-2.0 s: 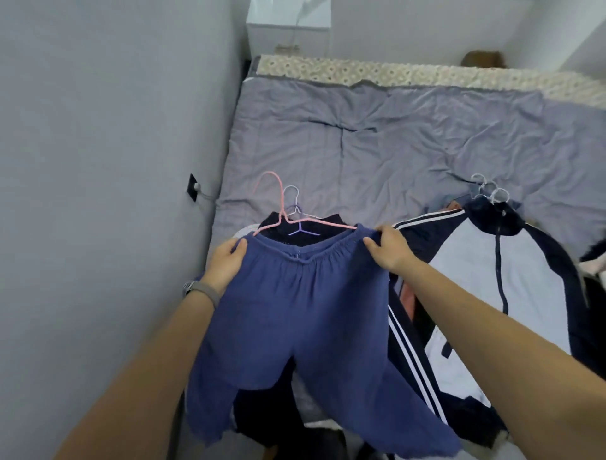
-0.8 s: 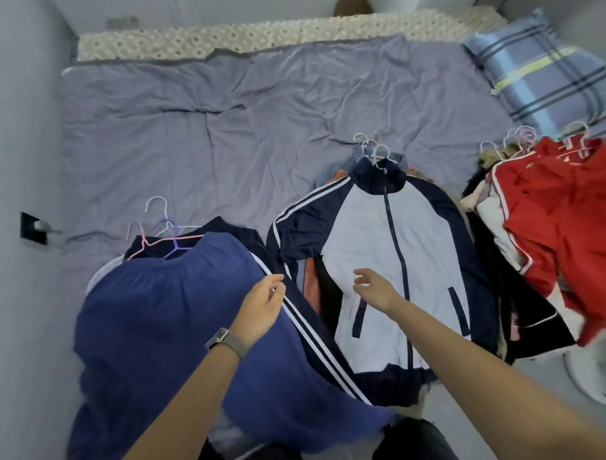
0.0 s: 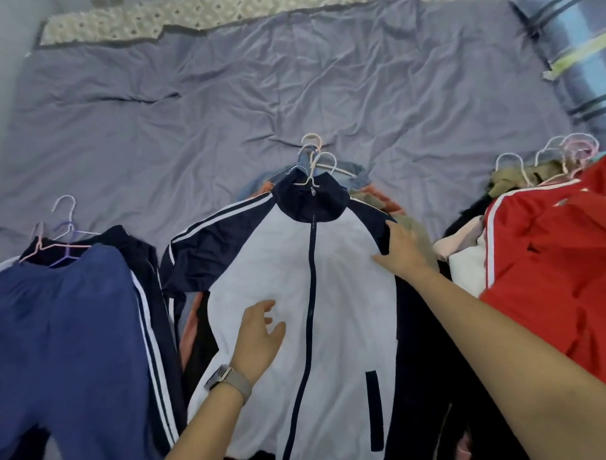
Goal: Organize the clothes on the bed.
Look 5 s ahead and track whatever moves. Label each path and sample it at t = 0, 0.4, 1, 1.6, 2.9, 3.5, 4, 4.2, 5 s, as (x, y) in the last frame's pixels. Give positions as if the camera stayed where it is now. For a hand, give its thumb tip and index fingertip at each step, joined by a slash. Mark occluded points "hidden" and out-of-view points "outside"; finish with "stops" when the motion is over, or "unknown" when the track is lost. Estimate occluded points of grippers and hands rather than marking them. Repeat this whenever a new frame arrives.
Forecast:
white and navy track jacket: (311, 318) (310, 313) (309, 340) outside hidden outside outside outside outside
left hand: (282, 321)/(274, 300) (283, 308)/(279, 290) (271, 341)/(273, 319) outside unknown
right hand: (374, 256)/(389, 222) (370, 241)/(369, 208) (374, 279)/(371, 270) outside unknown

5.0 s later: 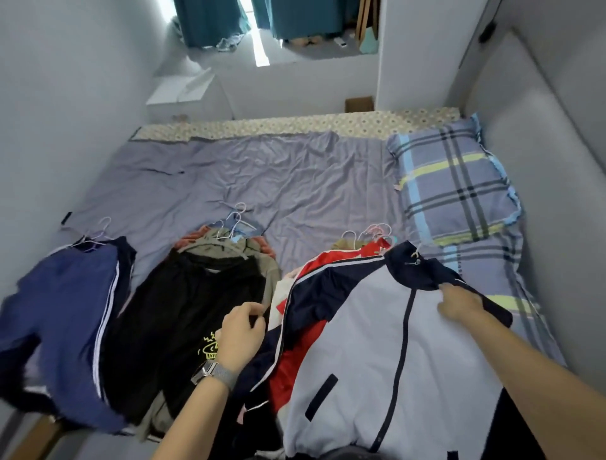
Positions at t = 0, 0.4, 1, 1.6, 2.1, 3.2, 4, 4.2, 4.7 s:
white and navy track jacket: (393, 360) (420, 349) stops
black shorts with yellow print: (185, 327) (185, 327) (185, 327) (171, 315) (172, 341) outside outside outside outside
left hand: (260, 318)/(265, 307) (226, 309)/(232, 300) (179, 285)/(184, 281) (166, 279)/(168, 272) (70, 287)/(87, 285) outside outside outside outside
right hand: (442, 304)/(440, 289) (304, 331)/(298, 331) (235, 287)/(248, 270) (199, 259)/(204, 267) (226, 285)/(236, 297) outside outside outside outside/(10, 272)

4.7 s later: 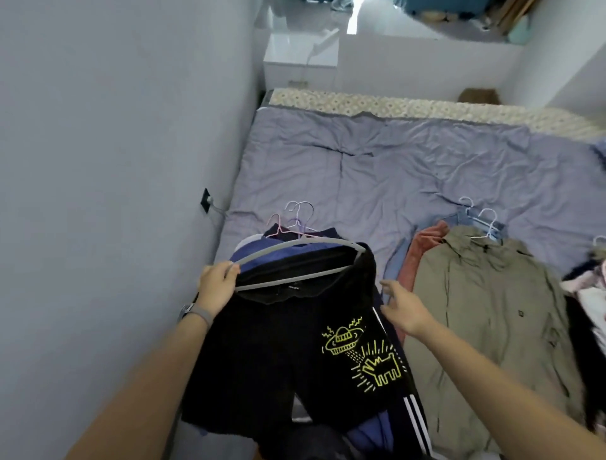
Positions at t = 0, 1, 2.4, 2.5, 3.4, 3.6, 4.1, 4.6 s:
black shorts with yellow print: (298, 346) (309, 312) stops
olive hooded jacket: (488, 327) (488, 327) (489, 327) (497, 324) outside outside outside outside
left hand: (233, 269)/(237, 279) (439, 320)/(427, 298) (490, 307)/(476, 295) (491, 300)/(475, 287) outside outside outside outside
right hand: (383, 309)/(382, 284) (495, 351)/(485, 345) (525, 274)/(528, 287) (544, 278)/(553, 295) outside outside outside unknown

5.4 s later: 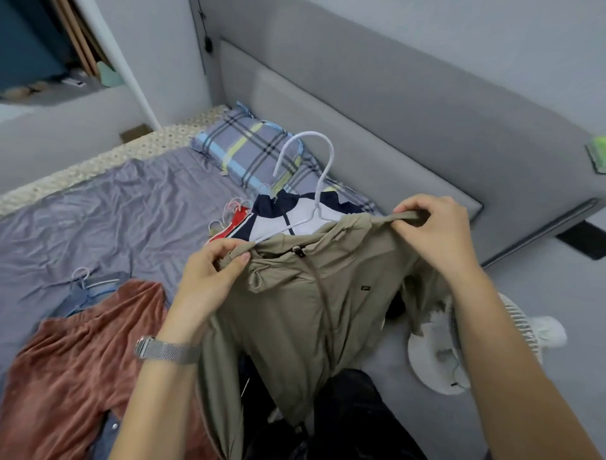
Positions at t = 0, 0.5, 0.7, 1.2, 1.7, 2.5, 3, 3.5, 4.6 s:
olive hooded jacket: (317, 304) (307, 272) (310, 281) (302, 285) (298, 274) stops
rust velvet trousers on blue hanger: (90, 365) (90, 365) (90, 365) (90, 365) (90, 365) (98, 371) (97, 377) (70, 375) outside
left hand: (248, 255)/(254, 245) (247, 198)/(250, 195) (243, 213)/(243, 207) (206, 271)/(203, 268) (138, 331)/(139, 324) (73, 373)/(73, 365) (63, 390)/(62, 380) (4, 375)/outside outside
right hand: (397, 221)/(392, 216) (332, 179)/(332, 179) (319, 191)/(318, 192) (300, 202)/(302, 198) (197, 256)/(192, 261) (143, 300)/(142, 283) (107, 301)/(128, 290) (96, 322)/(115, 321) (221, 386)/(204, 374)

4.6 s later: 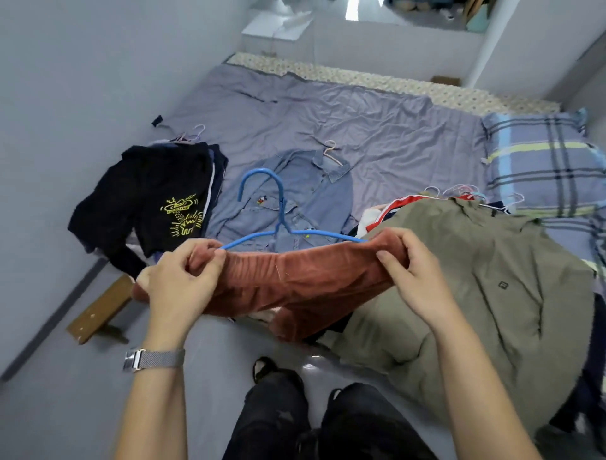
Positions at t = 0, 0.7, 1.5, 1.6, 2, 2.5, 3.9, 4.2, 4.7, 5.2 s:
rust velvet trousers on blue hanger: (289, 280) (50, 361) (3, 264) (10, 234) (66, 174) (66, 127) (157, 183) stops
blue denim jacket: (289, 199) (289, 199) (289, 199) (289, 199) (289, 199) (289, 199) (289, 199) (289, 199) (297, 231) (291, 218)
left hand: (221, 250)/(224, 245) outside outside outside outside (2, 43)/(14, 50) (198, 156)/(204, 150) (260, 178)/(262, 170) (268, 175)/(268, 168) (262, 165)/(266, 158)
right hand: (378, 253)/(374, 237) (82, 289)/(97, 260) (45, 174)/(43, 161) (53, 152)/(51, 140) (92, 121)/(94, 113) (99, 65)/(108, 65) (249, 190)/(258, 185) (311, 208)/(327, 201) (336, 179)/(350, 188) (322, 162)/(323, 172)

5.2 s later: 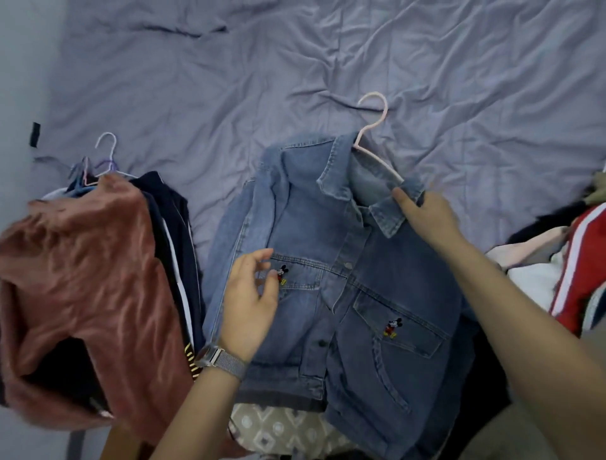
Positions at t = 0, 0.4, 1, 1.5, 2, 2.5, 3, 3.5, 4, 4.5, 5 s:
blue denim jacket: (341, 280) (352, 367) outside hidden hidden hidden hidden hidden hidden outside outside
left hand: (272, 270)/(275, 249) (314, 284)/(305, 263) unknown
right hand: (397, 190)/(405, 212) (461, 343)/(462, 350) unknown

